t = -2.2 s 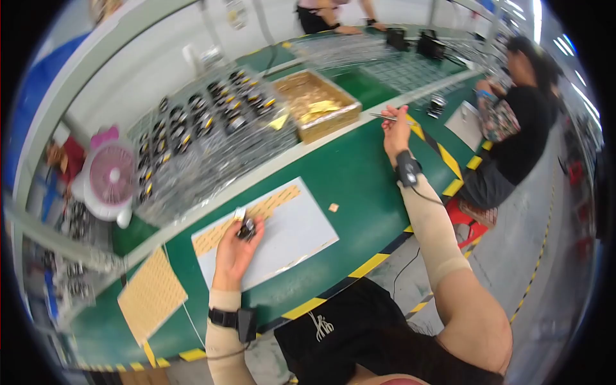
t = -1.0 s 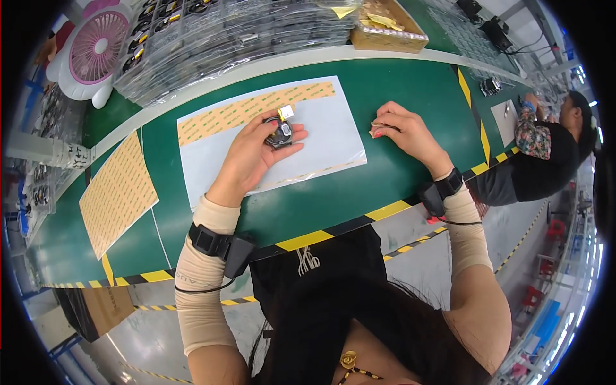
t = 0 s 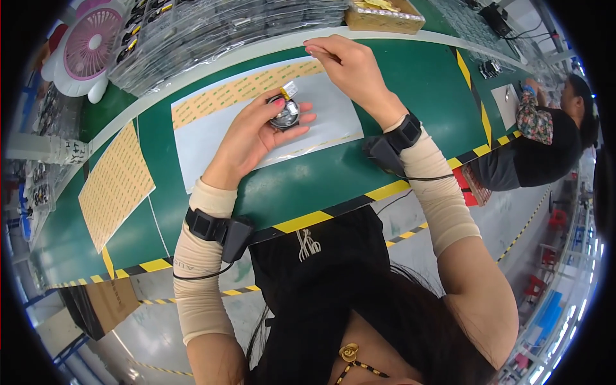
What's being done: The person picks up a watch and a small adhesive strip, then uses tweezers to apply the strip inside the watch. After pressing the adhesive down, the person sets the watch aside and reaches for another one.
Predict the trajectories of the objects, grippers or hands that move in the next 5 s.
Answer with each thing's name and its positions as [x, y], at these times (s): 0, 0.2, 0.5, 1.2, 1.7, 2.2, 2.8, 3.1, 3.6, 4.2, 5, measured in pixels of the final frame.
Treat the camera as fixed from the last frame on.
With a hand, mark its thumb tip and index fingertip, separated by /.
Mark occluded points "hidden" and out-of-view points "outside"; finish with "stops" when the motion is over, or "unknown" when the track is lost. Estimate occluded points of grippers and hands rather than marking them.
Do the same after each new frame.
black round watch case: [284, 113] [280, 111] [281, 119] [271, 113] [262, 112] [266, 104] [286, 108] [293, 112] [389, 50] hidden hidden
metal tweezers with yellow end: hidden hidden [320, 107] [313, 126] [304, 146] hidden hidden hidden hidden outside outside
left hand: [277, 98]/[293, 93] [272, 96]/[292, 87] [278, 105]/[297, 96] [270, 103]/[275, 98] [268, 106]/[262, 97] [273, 109]/[268, 92] [269, 113]/[285, 101] [273, 119]/[289, 106] [233, 90]/[249, 79] [251, 96]/[265, 88] [256, 95]/[270, 84]
right hand: [323, 52]/[310, 43] [314, 79]/[292, 65] [317, 99]/[291, 86] [306, 103]/[295, 95] [292, 118]/[284, 110] [289, 112]/[285, 99] [291, 112]/[292, 101] [294, 121]/[299, 110] [391, 55]/[396, 48] outside outside

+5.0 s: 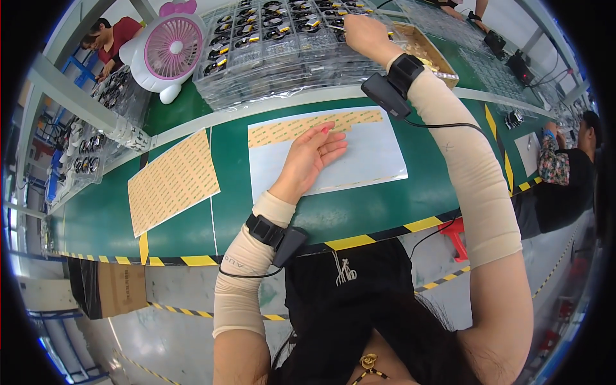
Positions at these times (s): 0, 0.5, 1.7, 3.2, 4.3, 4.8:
black round watch case: [343, 35] [340, 136] [308, 126] [323, 140] [329, 138] [335, 140]
metal tweezers with yellow end: [337, 28] [342, 116] [384, 123] [370, 139] [372, 139] [443, 75]
left hand: [324, 132]/[334, 125] [328, 128]/[331, 108] [301, 124]/[312, 116] [322, 138]/[331, 131] [317, 127]/[337, 124] [326, 131]/[341, 124]
right hand: [352, 33]/[349, 30] [343, 124]/[333, 110] [378, 116]/[372, 117] [359, 142]/[355, 133] [363, 139]/[354, 134] [435, 64]/[431, 62]

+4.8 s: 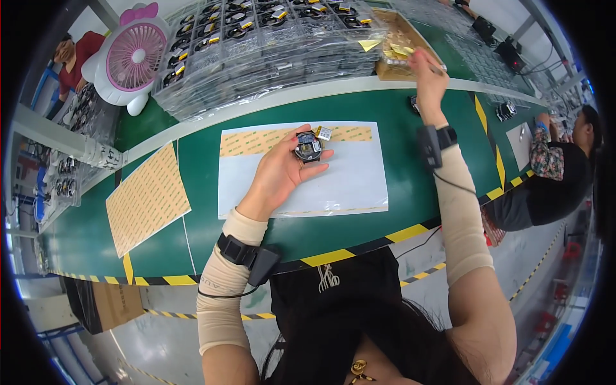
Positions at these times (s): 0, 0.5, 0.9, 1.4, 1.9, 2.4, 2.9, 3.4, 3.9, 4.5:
black round watch case: [307, 146] [305, 153] [303, 154] [301, 152] [297, 150] [306, 151] [316, 151] [318, 149] [380, 90] [418, 102]
metal tweezers with yellow end: [429, 64] [384, 112] [330, 167] [329, 170] [322, 175] [336, 155] [349, 135] hidden hidden hidden
left hand: [296, 137]/[313, 127] [300, 142]/[311, 130] [303, 143]/[311, 137] [299, 141]/[301, 134] [296, 140]/[295, 134] [299, 144]/[300, 126] [293, 140]/[321, 137] [301, 143]/[322, 135] [280, 138]/[293, 127] [302, 137]/[312, 131]
right hand: [420, 53]/[416, 50] [331, 146]/[309, 131] [335, 152]/[314, 141] [329, 153]/[314, 141] [321, 151]/[306, 144] [316, 152]/[304, 137] [319, 158]/[323, 147] [319, 153]/[327, 146] [378, 99]/[384, 85] [461, 57]/[448, 51]

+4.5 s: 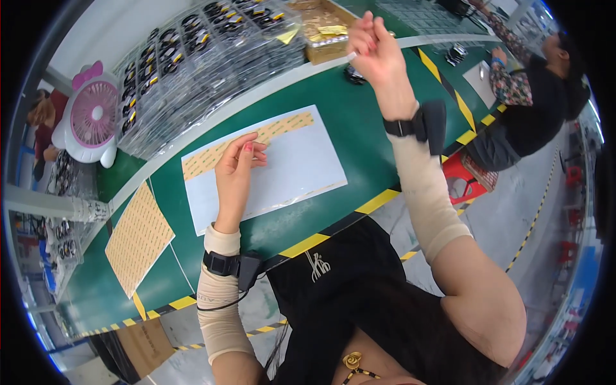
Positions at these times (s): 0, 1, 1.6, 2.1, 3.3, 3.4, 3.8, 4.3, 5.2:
metal tweezers with yellow end: hidden [301, 92] [304, 108] [305, 113] [267, 168] [268, 170] [276, 125] [236, 178] [243, 172]
left hand: [247, 143]/[257, 134] [133, 120]/[131, 116] [179, 138]/[183, 131] [199, 149]/[201, 141] [209, 47]/[215, 33] [206, 47]/[215, 31] [235, 90]/[237, 87] [244, 108]/[242, 108] [186, 91]/[189, 84]
right hand: [381, 17]/[364, 15] [292, 60]/[281, 76] [297, 76]/[291, 88] [293, 90]/[287, 101] [252, 195]/[239, 189] [254, 202]/[239, 199] [250, 150]/[242, 145] [226, 204]/[227, 197] [236, 201]/[225, 193]

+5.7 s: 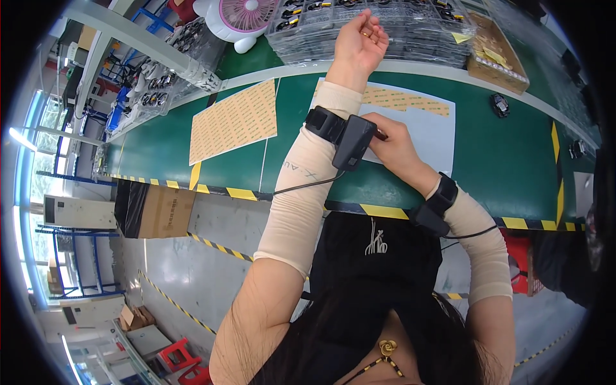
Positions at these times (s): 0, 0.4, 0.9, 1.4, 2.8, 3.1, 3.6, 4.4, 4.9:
black round watch case: hidden hidden hidden hidden [278, 29] [304, 17] [386, 114] [384, 112] [387, 123]
metal tweezers with yellow end: [380, 135] [400, 127] [421, 118] [440, 111] [427, 105] [428, 102] [415, 114] [400, 132] [406, 132]
small tan adhesive square: hidden hidden hidden hidden [391, 112] [398, 103] [395, 152] [389, 173] [403, 174]
left hand: [363, 16]/[368, 12] [373, 5]/outside [443, 43]/[444, 42] [375, 126]/[386, 110] [281, 30]/[264, 33] [309, 16]/[306, 22] [380, 99]/[393, 98] [387, 113]/[394, 100] [395, 134]/[398, 112]
right hand: [361, 138]/[355, 125] [361, 138]/[360, 128] [397, 115]/[387, 110] [434, 102]/[428, 106] [422, 97]/[417, 95] [433, 93]/[427, 91] [410, 98]/[399, 94] [392, 118]/[384, 124] [396, 118]/[395, 131]

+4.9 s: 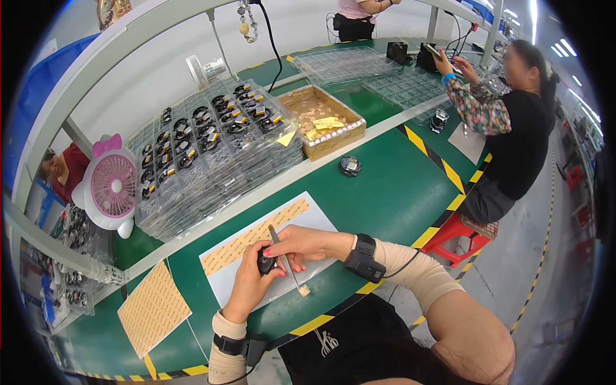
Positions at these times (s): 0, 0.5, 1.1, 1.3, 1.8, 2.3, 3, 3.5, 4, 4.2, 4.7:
black round watch case: [266, 260] [255, 266] [263, 252] [263, 252] [252, 243] [243, 234] [244, 226] [218, 208] [235, 233] [249, 241] [254, 249]
metal tweezers with yellow end: [284, 257] [282, 265] [286, 219] [282, 222] [298, 216] [262, 295] [244, 303] [268, 260] [294, 213] [299, 207] [310, 193]
small tan adhesive square: [304, 290] [304, 298] [266, 253] [262, 255] hidden hidden hidden hidden hidden hidden hidden
left hand: [277, 264]/[269, 245] [258, 260]/[262, 252] [248, 244]/[263, 237] [254, 249]/[264, 238] [250, 244]/[250, 229] [238, 234]/[236, 222] [240, 226]/[240, 216] [210, 209]/[211, 199] [231, 229]/[234, 218] [249, 240]/[253, 228] [253, 249]/[257, 235]
right hand: [269, 252]/[276, 261] [267, 265]/[268, 271] [280, 209]/[275, 218] [273, 217]/[271, 225] [292, 204]/[282, 206] [249, 304]/[248, 300] [243, 322]/[244, 314] [237, 314]/[227, 311] [275, 207]/[263, 214] [268, 237]/[261, 228] [284, 206]/[275, 203]

